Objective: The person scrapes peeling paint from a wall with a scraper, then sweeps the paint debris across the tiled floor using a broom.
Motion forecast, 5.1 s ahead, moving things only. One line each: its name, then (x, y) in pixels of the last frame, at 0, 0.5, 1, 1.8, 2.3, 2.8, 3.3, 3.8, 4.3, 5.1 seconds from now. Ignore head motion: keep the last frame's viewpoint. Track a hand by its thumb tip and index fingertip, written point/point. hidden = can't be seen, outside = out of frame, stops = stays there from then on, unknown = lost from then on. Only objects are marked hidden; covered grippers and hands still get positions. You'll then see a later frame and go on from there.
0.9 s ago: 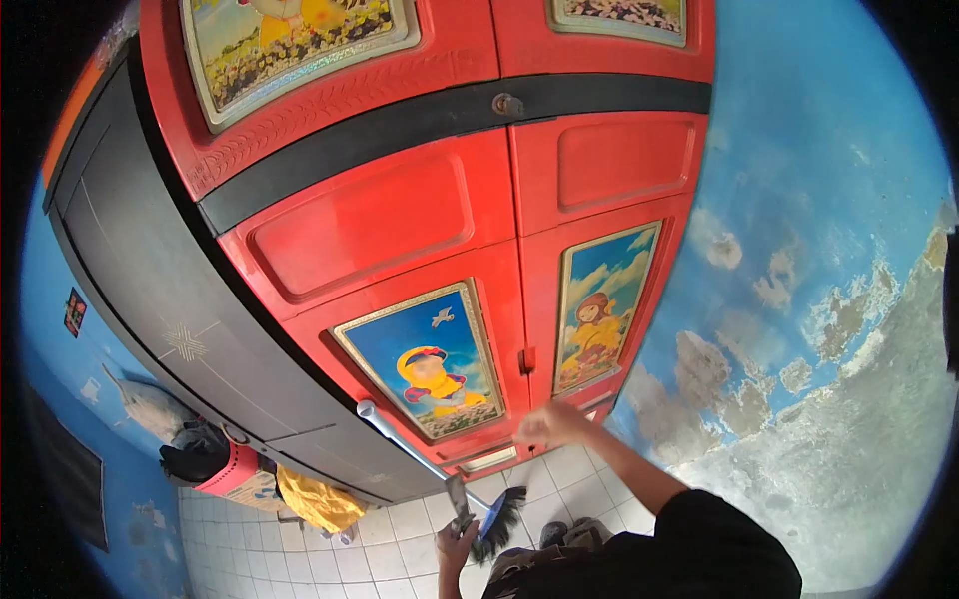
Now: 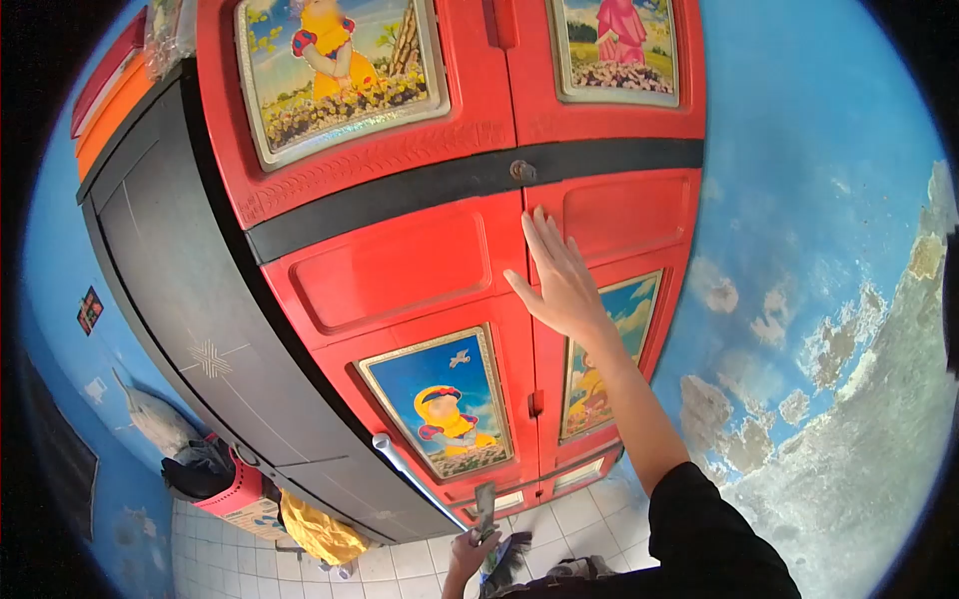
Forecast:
green-handled scraper: (484, 517) (525, 525) (623, 513) (724, 477) (689, 572) outside outside (719, 559) stops
brown-handled scraper: hidden hidden hidden hidden (703, 471) (683, 467) (675, 470) (679, 466) (692, 488) (677, 559)
left hand: (499, 537)/(490, 528) (527, 543)/(526, 531) (611, 535)/(605, 523) (720, 486)/(712, 488) (711, 463)/(709, 469) (693, 467)/(692, 468) (688, 471)/(685, 472) (692, 465)/(688, 468) (697, 490)/(701, 490) (589, 469)/(591, 474)
right hand: (513, 276)/(532, 220) (541, 437)/(533, 390) (641, 510)/(634, 505) (703, 510)/(702, 502) (656, 581)/(653, 593) outside outside (587, 598)/outside (689, 489)/(691, 491) (679, 550)/(674, 554)

